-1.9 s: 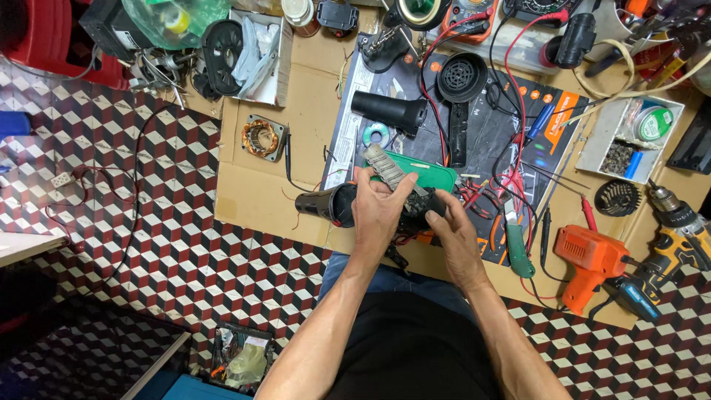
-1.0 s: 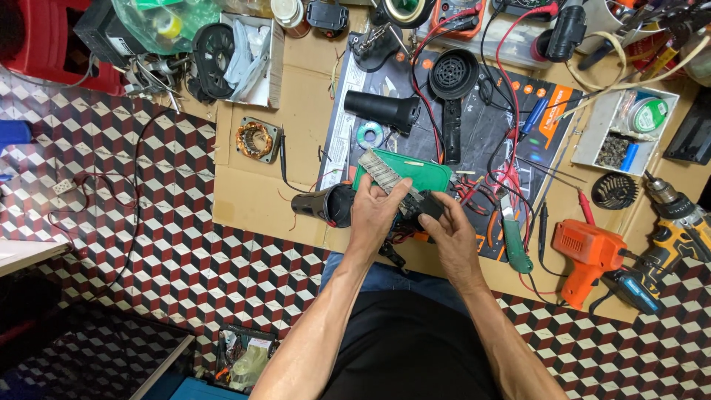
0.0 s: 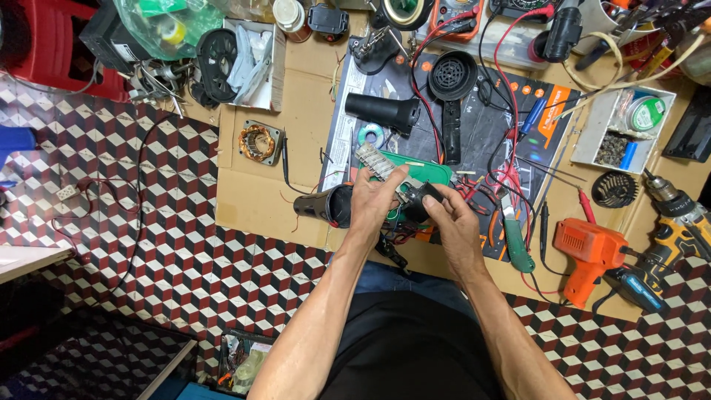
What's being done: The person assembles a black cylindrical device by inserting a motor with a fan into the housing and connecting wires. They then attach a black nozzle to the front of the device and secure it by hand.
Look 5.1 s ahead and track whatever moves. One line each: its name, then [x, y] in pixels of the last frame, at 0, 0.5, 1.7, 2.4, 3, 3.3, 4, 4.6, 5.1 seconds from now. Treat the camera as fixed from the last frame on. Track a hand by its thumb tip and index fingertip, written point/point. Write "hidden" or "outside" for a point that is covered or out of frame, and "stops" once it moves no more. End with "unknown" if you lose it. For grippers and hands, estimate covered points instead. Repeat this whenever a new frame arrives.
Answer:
left hand: [404, 168]/[390, 173] [408, 162]/[399, 162] [413, 162]/[404, 164] [416, 163]/[405, 161] [420, 169]/[410, 165] [416, 168]/[409, 167] [416, 169]/[410, 168] [402, 173]/[412, 164] [398, 175]/[403, 158]
right hand: [429, 199]/[425, 188] [437, 194]/[425, 188] [454, 187]/[428, 193] [457, 186]/[429, 193] [456, 186]/[430, 193] [455, 187]/[429, 194] [455, 188]/[429, 194] [440, 196]/[434, 186] [430, 203]/[432, 183]

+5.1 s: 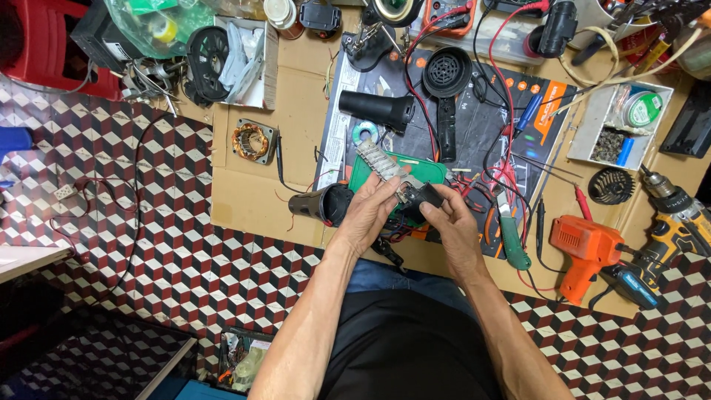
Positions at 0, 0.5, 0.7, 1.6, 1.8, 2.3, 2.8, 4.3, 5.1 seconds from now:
left hand: [393, 178]/[398, 160] [399, 180]/[401, 163] [400, 181]/[400, 163] [403, 185]/[403, 165] [405, 185]/[364, 150] [380, 155]/[369, 138] [360, 145]/[371, 136] [283, 190]/[304, 191] [309, 154]/[307, 128]

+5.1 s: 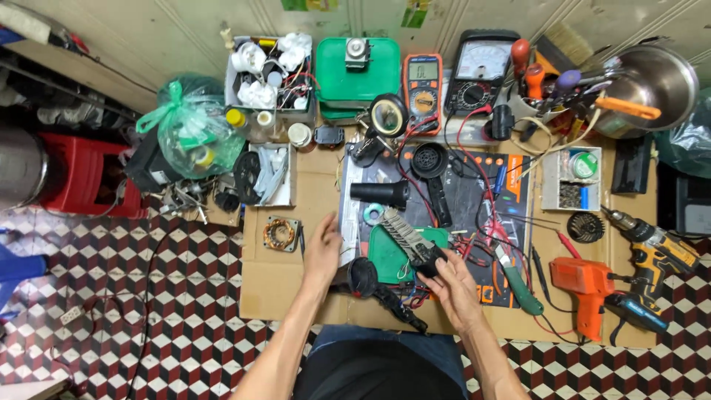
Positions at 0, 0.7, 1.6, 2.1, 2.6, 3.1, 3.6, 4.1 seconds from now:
black tapered nozzle tube: [380, 193] [378, 183] [337, 185] [328, 194] stops
left hand: [336, 234]/[332, 214] [361, 170]/[362, 187] [306, 170]/[326, 152] [296, 179]/[315, 162] [294, 183]/[313, 166] [296, 185]/[319, 177] [297, 186]/[319, 181] [309, 180]/[327, 161]

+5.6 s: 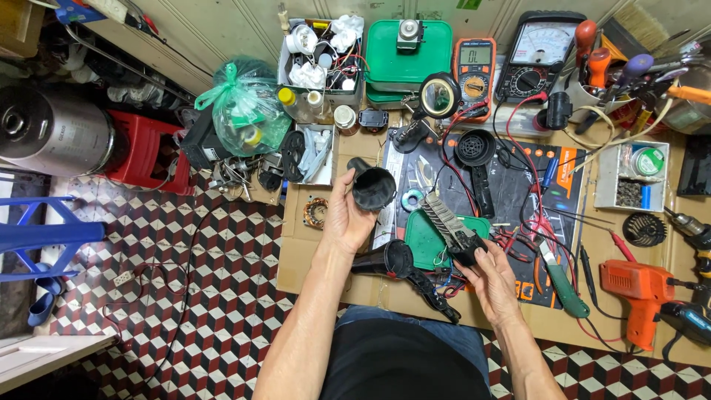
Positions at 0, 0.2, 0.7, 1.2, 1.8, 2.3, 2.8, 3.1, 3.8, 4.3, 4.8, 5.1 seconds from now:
black tapered nozzle tube: [369, 183] [368, 185] [356, 183] [356, 185] [368, 180] [374, 182] [372, 193] [377, 203] [379, 202] [393, 206] [394, 201] [394, 199]
left hand: [349, 170]/[368, 169] [351, 171]/[369, 172] [360, 173]/[351, 168] [361, 173]/[350, 180] [354, 167]/[364, 168] [352, 169]/[377, 170] [359, 180]/[382, 187] [367, 194]/[387, 198] [384, 198]/[392, 202] [383, 194]/[399, 199] [384, 197]/[403, 198] [382, 198]/[402, 192]

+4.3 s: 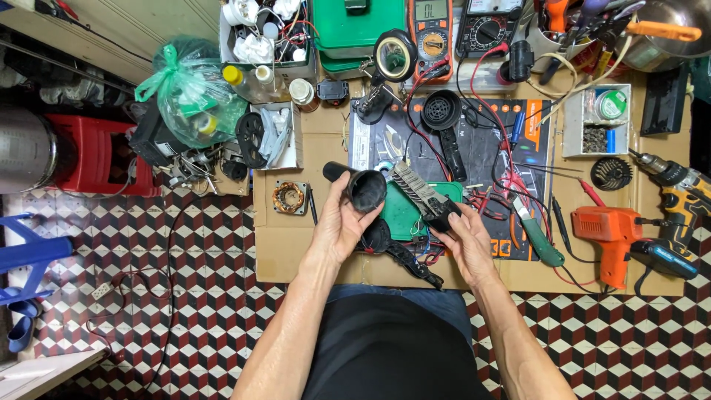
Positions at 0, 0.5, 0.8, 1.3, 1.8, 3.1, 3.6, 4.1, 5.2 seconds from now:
black tapered nozzle tube: [357, 186] [356, 180] [356, 179] [353, 179] [351, 183] [361, 181] [361, 184] [351, 171] [359, 153]
left hand: [344, 175]/[363, 178] [345, 178]/[366, 176] [342, 180]/[364, 170] [340, 183]/[363, 165] [333, 184]/[362, 168] [344, 172]/[365, 171] [343, 174]/[365, 172] [350, 177]/[352, 170] [367, 158]/[363, 154]

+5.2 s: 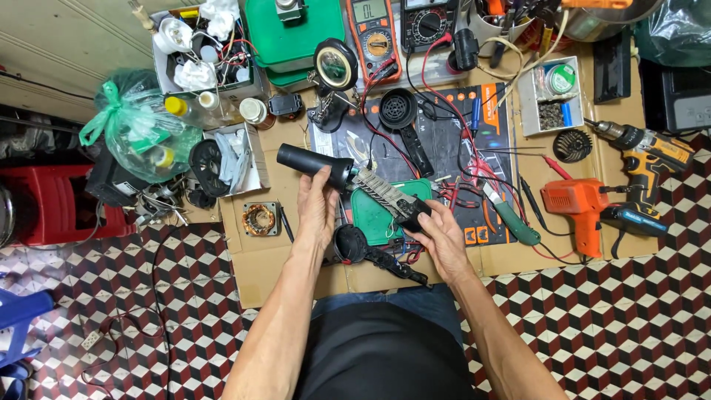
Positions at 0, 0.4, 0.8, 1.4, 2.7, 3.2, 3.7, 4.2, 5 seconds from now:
mica heating element with black motor and fan: [391, 199] [392, 199] [391, 199] [400, 194] [413, 195] [423, 198] [428, 207] [421, 200] [399, 199]
black tapered nozzle tube: [317, 166] [321, 167] [320, 168] [326, 170] [371, 158] [390, 153] [401, 154] [382, 161] [347, 166]
left hand: [324, 169]/[322, 165] [328, 171]/[325, 167] [326, 172]/[323, 172] [313, 175]/[342, 165] [364, 166]/[377, 157] [384, 161]/[391, 153] [398, 167]/[398, 154] [377, 174]/[381, 161] [341, 179]/[349, 164]
right hand: [424, 216]/[424, 200] [422, 217]/[426, 200] [421, 219]/[425, 199] [431, 216]/[428, 203] [443, 207]/[423, 207] [444, 209]/[424, 206] [446, 209]/[429, 204] [443, 207]/[424, 204] [434, 213]/[422, 209]

